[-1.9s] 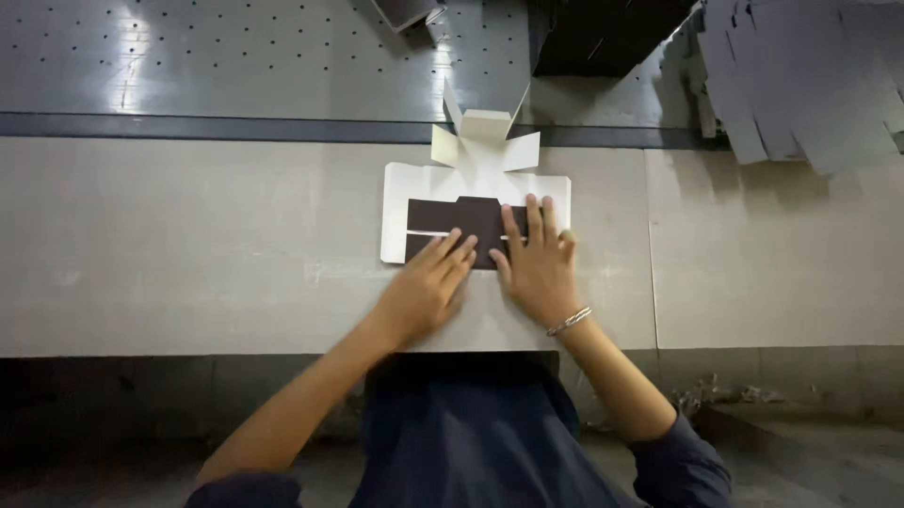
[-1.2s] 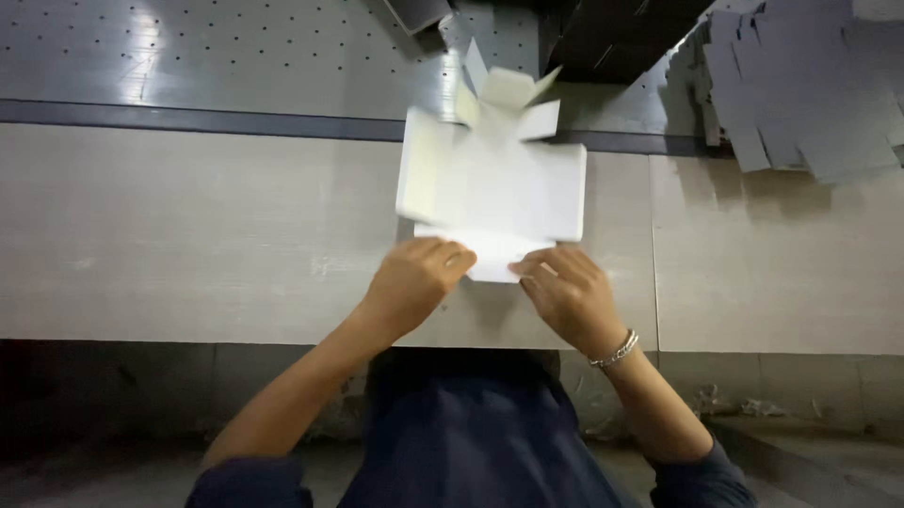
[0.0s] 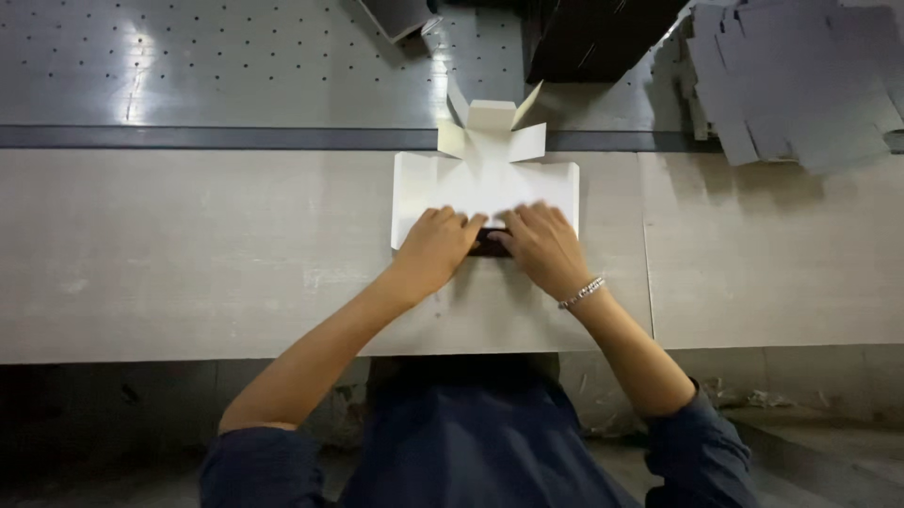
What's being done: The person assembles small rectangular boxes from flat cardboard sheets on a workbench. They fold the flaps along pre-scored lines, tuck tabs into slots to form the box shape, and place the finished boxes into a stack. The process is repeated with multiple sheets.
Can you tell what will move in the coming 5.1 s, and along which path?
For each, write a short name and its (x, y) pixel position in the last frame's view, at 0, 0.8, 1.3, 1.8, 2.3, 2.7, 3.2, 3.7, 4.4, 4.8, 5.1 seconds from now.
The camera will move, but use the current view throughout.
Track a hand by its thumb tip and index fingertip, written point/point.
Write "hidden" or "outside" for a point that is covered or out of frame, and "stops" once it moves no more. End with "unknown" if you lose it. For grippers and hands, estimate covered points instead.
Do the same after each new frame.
small dark cardboard box with white inside: (487, 190) (532, 228) (534, 228) (469, 189) (473, 184) (486, 195) (494, 192) (491, 203) stops
left hand: (477, 243)/(477, 226) (446, 255)/(458, 235) (470, 222)/(446, 166) (404, 242)/(393, 241) (477, 264)/(465, 265) (577, 377)/(557, 375) (512, 240)/(539, 232) (519, 248)/(546, 225) (528, 273)/(540, 222) (334, 227)/(353, 216) (414, 260)/(439, 235)
right hand: (495, 235)/(503, 221) (478, 289)/(477, 246) (472, 231)/(478, 187) (493, 289)/(474, 281) (504, 282)/(487, 270) (545, 247)/(538, 249) (547, 284)/(535, 247) (556, 287)/(545, 246) (553, 230)/(582, 212) (549, 221)/(577, 200) (542, 230)/(542, 224)

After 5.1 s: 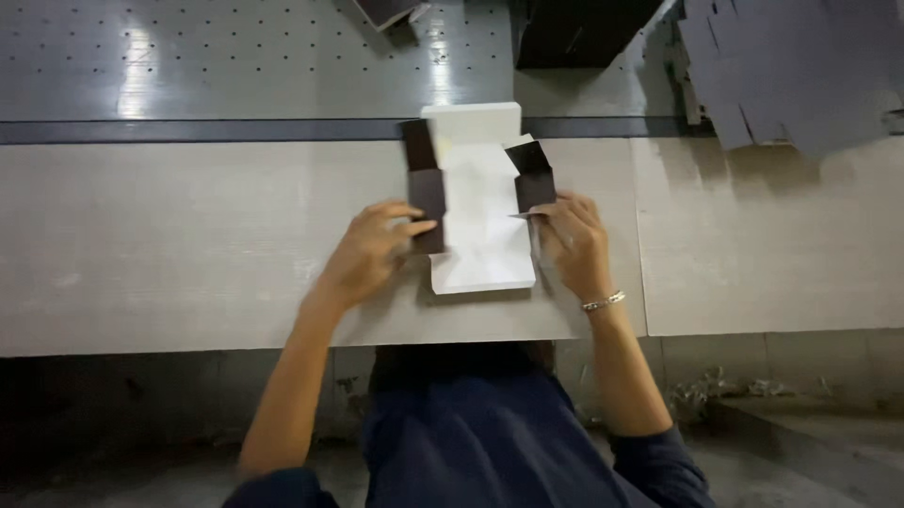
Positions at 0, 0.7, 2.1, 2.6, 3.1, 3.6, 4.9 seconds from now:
small dark cardboard box with white inside: (477, 198) (482, 192) (484, 175) (486, 170) (483, 181) (491, 191) (478, 187)
left hand: (405, 251)/(429, 226) (463, 210)/(455, 211) (449, 229)/(463, 208) (463, 208)/(452, 186) (430, 226)/(448, 213) (457, 237)/(463, 240) (466, 246)/(479, 232)
right hand: (533, 219)/(533, 213) (502, 215)/(504, 213) (522, 213)/(515, 210) (499, 224)/(513, 197) (477, 235)/(483, 229) (491, 246)/(499, 246) (496, 243)/(505, 221)

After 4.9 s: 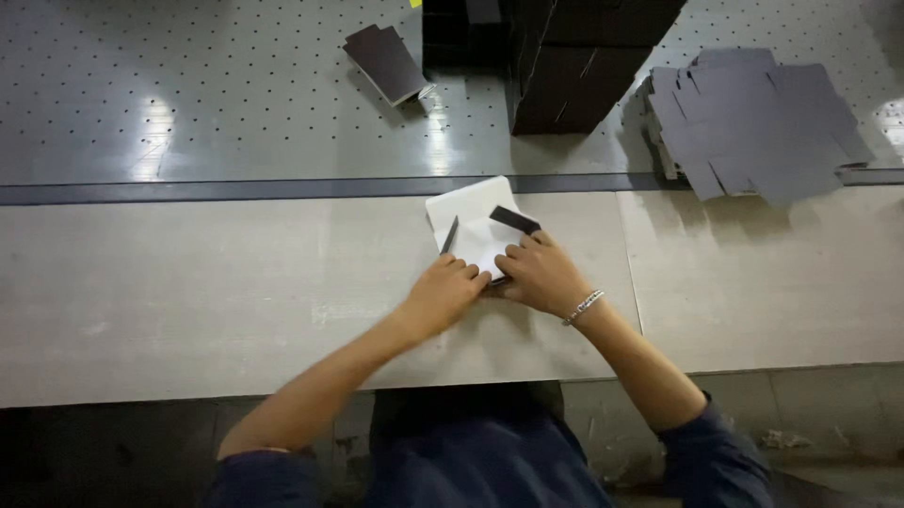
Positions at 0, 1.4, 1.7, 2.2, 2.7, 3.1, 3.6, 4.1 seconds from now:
small dark cardboard box with white inside: (480, 240) (473, 230) (490, 247) (478, 263) (475, 255) stops
left hand: (471, 293)/(482, 280) (486, 296)/(464, 267) (448, 291)/(456, 281) (454, 273)/(454, 270) (455, 258)/(443, 258) (457, 254)/(447, 259) (452, 251)/(457, 256) (450, 253)/(462, 257)
right hand: (499, 290)/(506, 270) (500, 294)/(489, 281) (519, 290)/(499, 286) (512, 273)/(512, 272) (491, 259)/(492, 258) (488, 263)/(490, 257) (495, 264)/(487, 260) (498, 262)/(485, 261)

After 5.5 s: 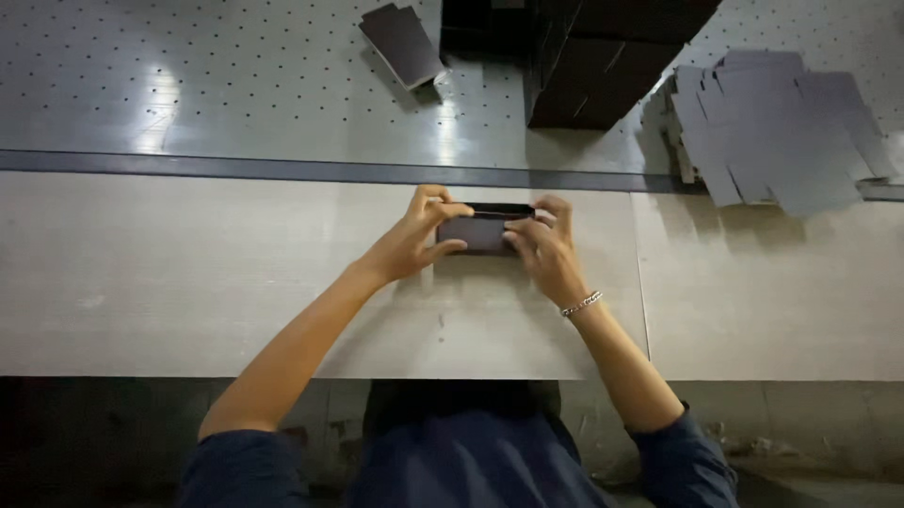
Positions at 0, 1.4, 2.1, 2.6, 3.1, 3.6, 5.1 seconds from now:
small dark cardboard box with white inside: (486, 229) (490, 243) (471, 250) (450, 237) (455, 232) (468, 218) outside
left hand: (464, 245)/(469, 212) (459, 316)/(460, 283) (437, 275)/(443, 264) (457, 283)/(466, 273) (474, 301)/(458, 267) (485, 259)/(462, 236) (462, 23)/(464, 0)
right hand: (509, 233)/(512, 225) (477, 285)/(486, 272) (508, 291)/(499, 264) (494, 284)/(490, 277) (493, 297)/(473, 277) (488, 269)/(485, 267) (482, 168)/(482, 168)

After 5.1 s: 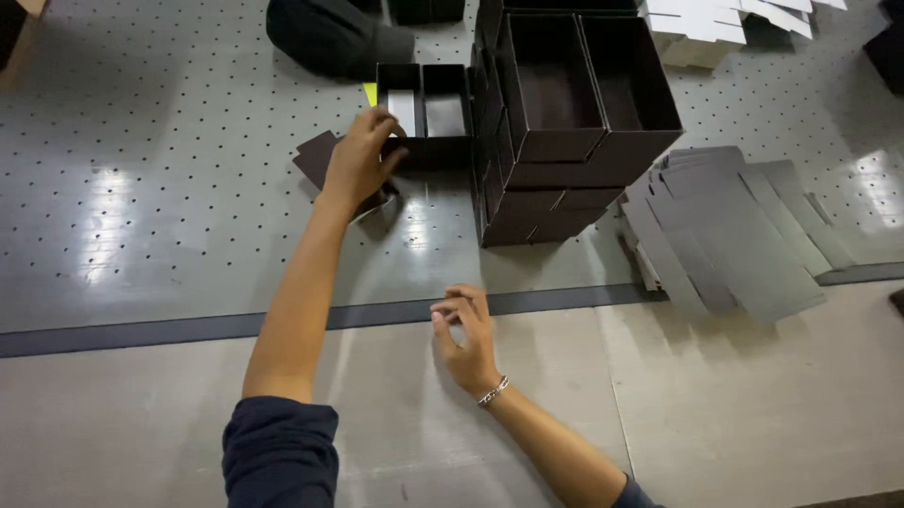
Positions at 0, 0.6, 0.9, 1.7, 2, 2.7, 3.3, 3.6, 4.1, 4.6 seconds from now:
flat die-cut cardboard sheet, white and dark: (727, 233) (727, 233) (727, 233) (748, 222) (831, 313) (553, 455) (436, 399) (436, 389) stops
dark rectangular insert card: (319, 158) (342, 155) (342, 190) stops
left hand: (402, 155)/(401, 136) (336, 189)/(340, 180) (372, 270)/(336, 199) (387, 356)/(368, 312) (422, 385)/(420, 356) (489, 469)/(512, 462) (381, 470)/(400, 446) (374, 451)/(392, 432) (421, 419)/(432, 407) (447, 463)/(425, 382)
right hand: (435, 314)/(435, 314) (440, 311)/(440, 310) (456, 304)/(457, 302) (754, 232)/(763, 247) outside (624, 507)/(664, 449) (505, 464)/(473, 434) (510, 459)/(477, 421) (468, 405)/(454, 373) (442, 417)/(441, 366)

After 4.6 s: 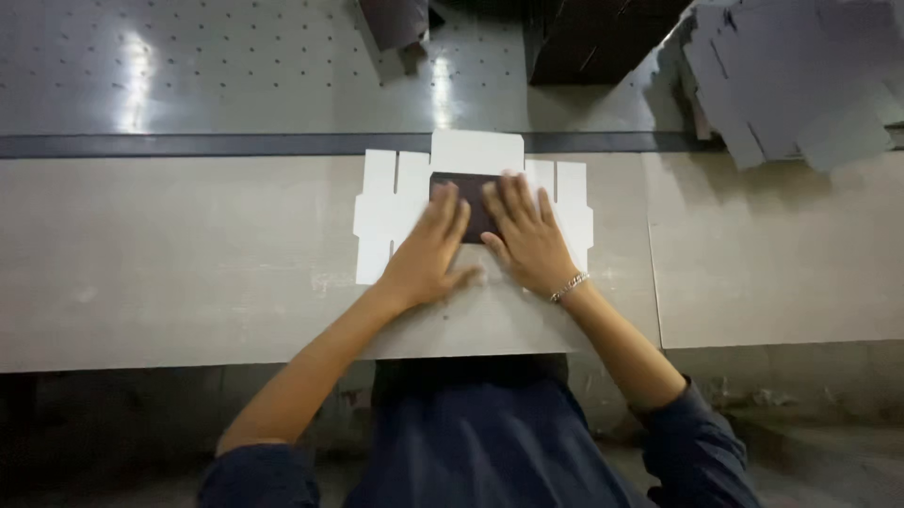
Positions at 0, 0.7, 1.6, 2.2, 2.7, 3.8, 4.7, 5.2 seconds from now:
small dark cardboard box with white inside: outside outside outside outside outside (512, 215) (525, 209) (530, 219)
flat die-cut cardboard sheet, white and dark: (475, 212) (475, 224) (475, 221) (427, 220) (309, 231) (341, 232) stops
dark rectangular insert card: (394, 21) (394, 21) (394, 21) (394, 21) (394, 21) (394, 21) (564, 223) (553, 222)
left hand: (485, 271)/(467, 203) (449, 295)/(461, 285) (485, 331)/(478, 254) (418, 273)/(424, 242) (317, 306)/(317, 296) (400, 39)/(404, 42) (492, 250)/(503, 188) (512, 267)/(500, 200)
right hand: (481, 235)/(483, 188) (519, 310)/(498, 289) (497, 263)/(484, 226) (481, 244)/(478, 186) outside (544, 266)/(562, 220) (611, 229)/(607, 238) (603, 221)/(606, 233)

